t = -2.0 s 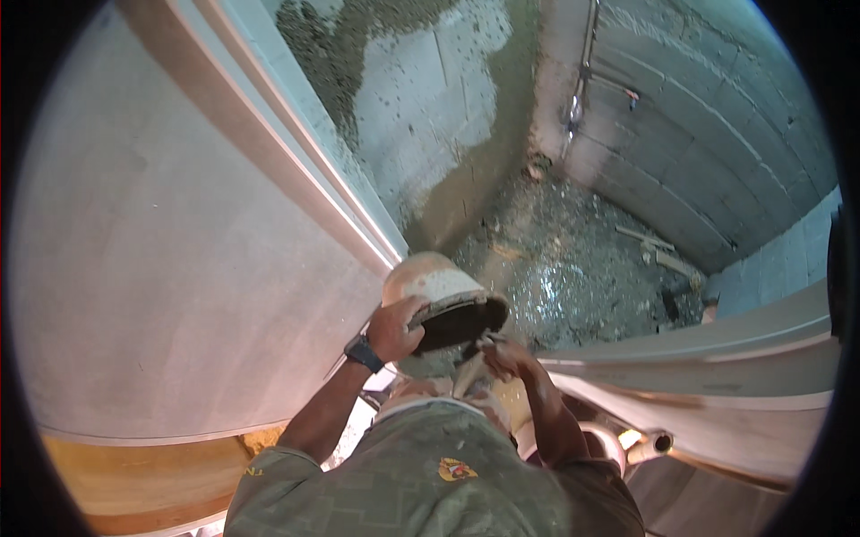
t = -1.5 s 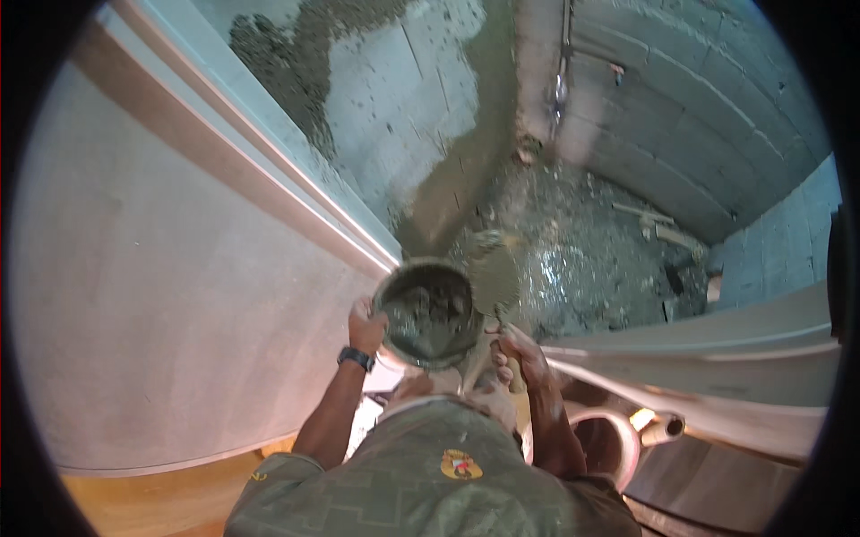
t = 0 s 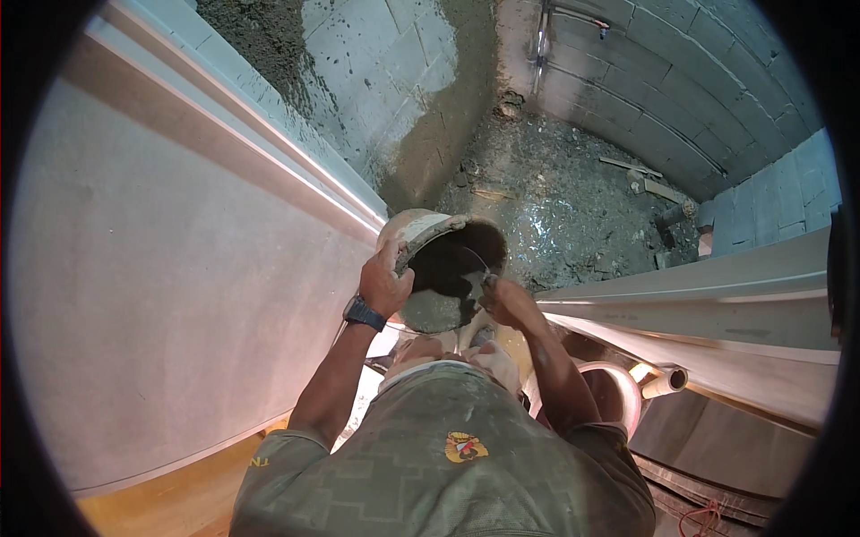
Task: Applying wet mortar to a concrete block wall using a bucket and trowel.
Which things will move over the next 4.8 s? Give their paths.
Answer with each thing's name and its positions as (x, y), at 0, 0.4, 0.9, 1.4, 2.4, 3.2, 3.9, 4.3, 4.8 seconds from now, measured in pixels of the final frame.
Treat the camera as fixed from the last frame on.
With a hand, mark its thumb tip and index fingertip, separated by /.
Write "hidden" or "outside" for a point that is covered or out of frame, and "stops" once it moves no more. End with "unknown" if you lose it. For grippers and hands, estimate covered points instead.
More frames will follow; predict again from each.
round mortar bucket: (441, 268) (441, 260) (423, 249) (393, 271) (423, 281) (385, 292) (377, 291) (385, 279) (433, 235)
wooden-handled steel trowel: (481, 273) (472, 300) (445, 273) (574, 192) (471, 280) (408, 95) (271, 46) (413, 147) (483, 227)
left hand: (407, 270)/(401, 243) (415, 271)/(414, 245) (377, 258)/(372, 244) (355, 276)/(346, 267) (382, 280)/(373, 260) (354, 300)/(345, 296) (345, 308)/(338, 303) (355, 287)/(350, 283) (397, 233)/(394, 225)
right hand: (484, 300)/(489, 292) (475, 300)/(473, 307) (466, 309)/(453, 307) (551, 226)/(560, 203) (494, 317)/(496, 303) (381, 115)/(389, 115) (251, 99)/(259, 92) (388, 206)/(398, 193) (474, 270)/(489, 260)

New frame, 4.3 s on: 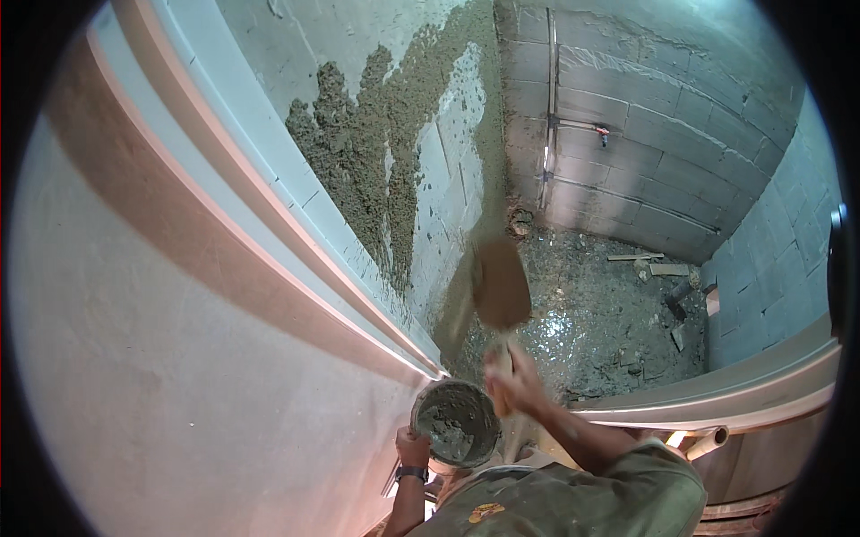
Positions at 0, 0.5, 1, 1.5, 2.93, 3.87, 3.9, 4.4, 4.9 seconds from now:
round mortar bucket: (454, 424) (498, 380) (544, 311) (577, 217) (601, 169) stops
wooden-handled steel trowel: (503, 315) (547, 367) (561, 325) (596, 225) (625, 161) (631, 159) stops
left hand: (426, 436)/(418, 431) (464, 383)/(460, 375) (515, 307)/(513, 298) (553, 214)/(551, 208) (589, 166)/(587, 167) stops
right hand: (488, 375)/(490, 359) (546, 407)/(555, 394) (575, 320)/(581, 320) (630, 199)/(632, 206) (599, 148)/(605, 150) (603, 143)/(602, 138) stops

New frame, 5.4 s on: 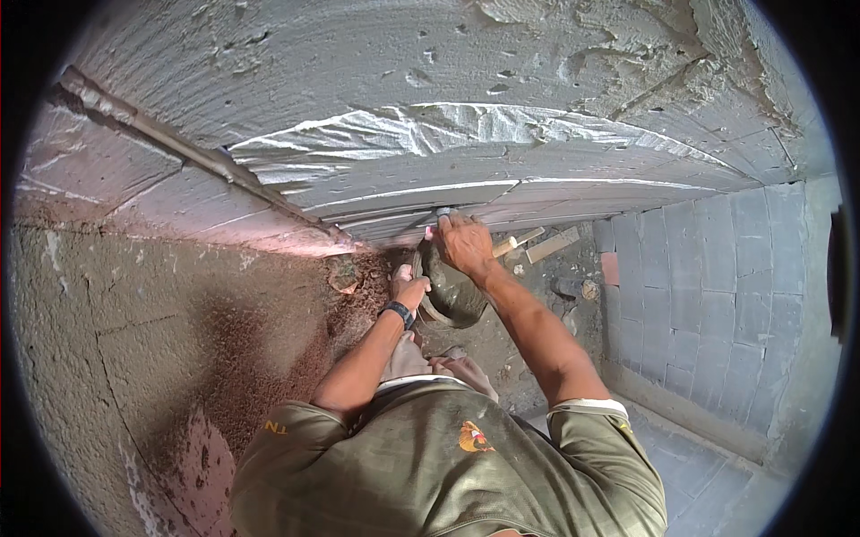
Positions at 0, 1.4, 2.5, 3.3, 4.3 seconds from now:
round mortar bucket: (450, 282) (407, 334) (445, 421) (440, 483) (451, 490)
wooden-handled steel trowel: (501, 248) (443, 303) (472, 388) (444, 479) (461, 490)
left hand: (426, 284)/(421, 273) (381, 350)/(375, 342) (412, 431)/(408, 420) (408, 486)/(400, 485) (425, 501)/(420, 497)
right hand: (433, 237)/(444, 228) (420, 231)/(429, 225) (486, 399)/(486, 392) (461, 483)/(464, 479) (481, 496)/(479, 489)

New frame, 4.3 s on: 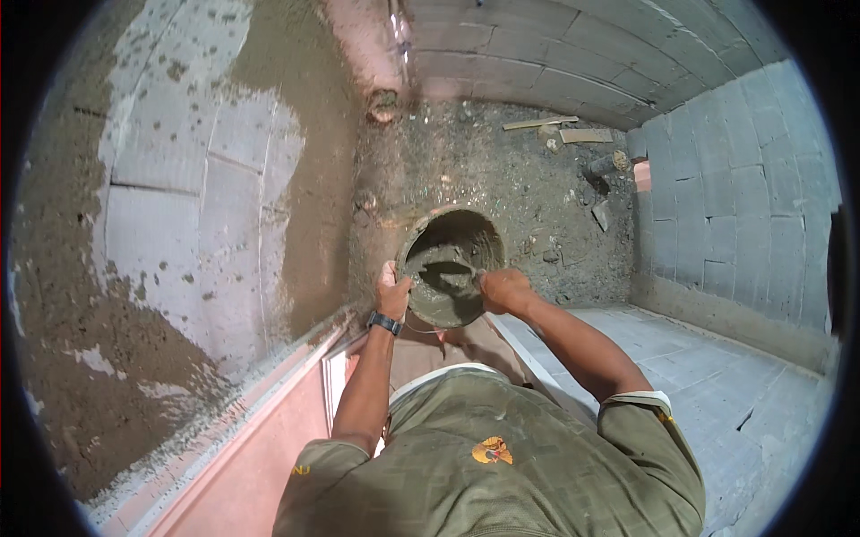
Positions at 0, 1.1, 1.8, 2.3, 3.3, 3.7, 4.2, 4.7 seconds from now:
round mortar bucket: (450, 267) (452, 302) (453, 293) (461, 286) (463, 279) (467, 298) (461, 292) (469, 293)
wooden-handled steel trowel: (464, 279) (480, 310) (477, 292) (465, 310) (482, 269) (495, 298) (479, 328) (496, 285)
left hand: (410, 282)/(405, 270) (435, 314)/(428, 284) (417, 315)/(413, 289) (422, 303)/(419, 280) (426, 301)/(422, 276) (442, 317)/(440, 292) (433, 318)/(427, 294) (432, 314)/(427, 287)
right hand: (491, 294)/(490, 287) (494, 341)/(494, 340) (494, 325)/(498, 320) (487, 315)/(488, 315) (498, 278)/(499, 279) (504, 318)/(511, 318) (479, 343)/(487, 342) (514, 309)/(515, 304)

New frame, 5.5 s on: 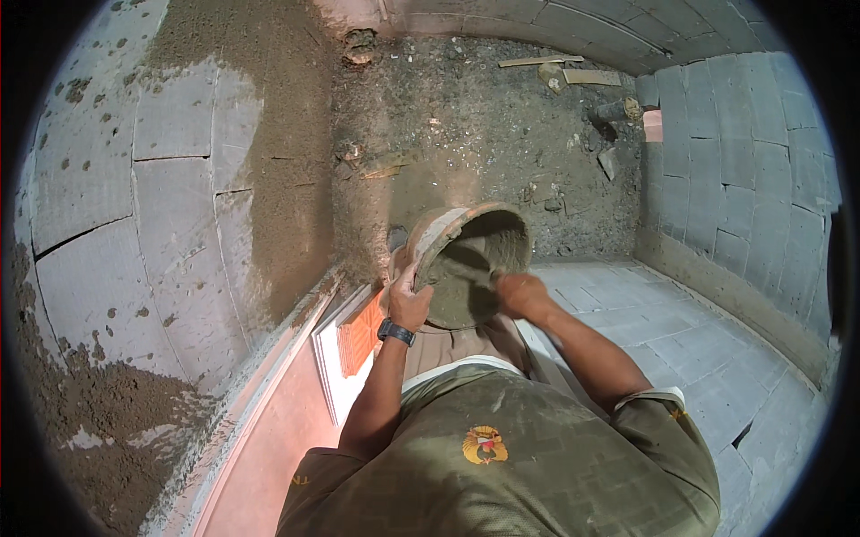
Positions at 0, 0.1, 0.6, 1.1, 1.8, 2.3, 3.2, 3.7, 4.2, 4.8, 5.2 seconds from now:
round mortar bucket: (466, 263) (466, 263) (460, 261) (449, 249) (454, 257) (458, 259) (469, 269) (451, 254) (437, 246) (447, 261) (451, 267)
wooden-handled steel trowel: (484, 274) (500, 243) (477, 305) (472, 226) (472, 261) (443, 272) (453, 289) (439, 267) (447, 212) (474, 223) (466, 299)
left hand: (427, 287)/(422, 255) (425, 288)/(420, 256) (426, 288)/(422, 260) (410, 279)/(400, 253) (416, 272)/(403, 246) (417, 273)/(408, 245) (427, 283)/(421, 254) (408, 274)/(401, 248) (392, 278)/(387, 252) (407, 291)/(398, 264) (409, 295)/(405, 266)
right hand: (508, 296)/(507, 290) (517, 273)/(518, 266) (475, 317)/(482, 319) (491, 246)/(495, 238) (502, 271)/(505, 270) (456, 289)/(458, 283) (476, 307)/(478, 303) (456, 288)/(458, 282) (464, 233)/(465, 233) (487, 250)/(489, 248) (470, 317)/(473, 319)

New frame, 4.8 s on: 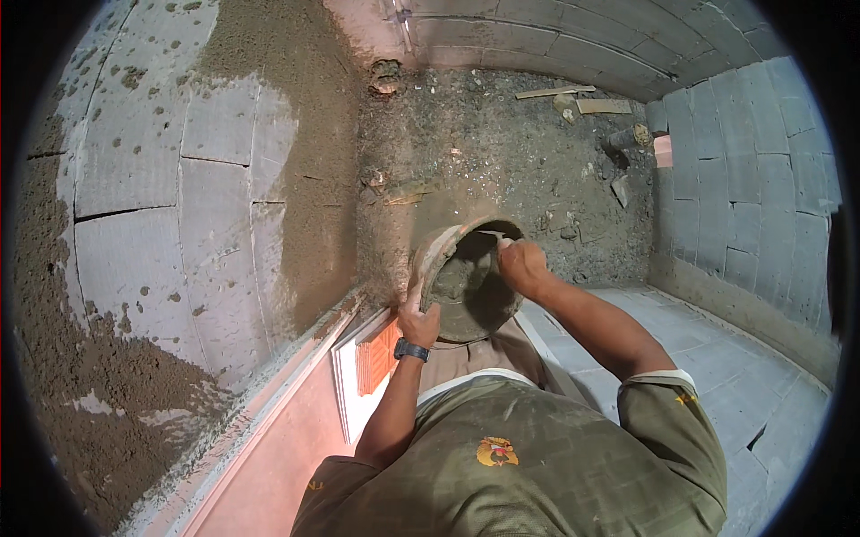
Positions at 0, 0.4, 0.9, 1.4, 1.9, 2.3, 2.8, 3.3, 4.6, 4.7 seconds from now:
round mortar bucket: (468, 278) (471, 283) (463, 265) (471, 263) (463, 261) (463, 259) (468, 263) (466, 265) (473, 267) (474, 267)
wooden-handled steel trowel: (493, 243) (485, 316) (480, 263) (467, 300) (448, 290) (464, 245) (482, 278) (476, 290) (486, 252) (480, 252)
left hand: (429, 305)/(421, 280) (431, 308)/(427, 281) (416, 294)/(410, 268) (424, 282)/(424, 257) (418, 282)/(418, 258) (418, 281)/(416, 258) (430, 284)/(423, 259) (430, 281)/(419, 256) (434, 288)/(425, 261) (435, 287)/(426, 260)
right hand: (505, 269)/(507, 267) (488, 334)/(491, 335) (488, 296)/(486, 292) (483, 311)/(483, 308) (475, 314)/(479, 312) (478, 262)/(477, 263) (514, 295)/(511, 290) (497, 295)/(498, 294) (504, 273)/(506, 270) (499, 274)/(501, 273)

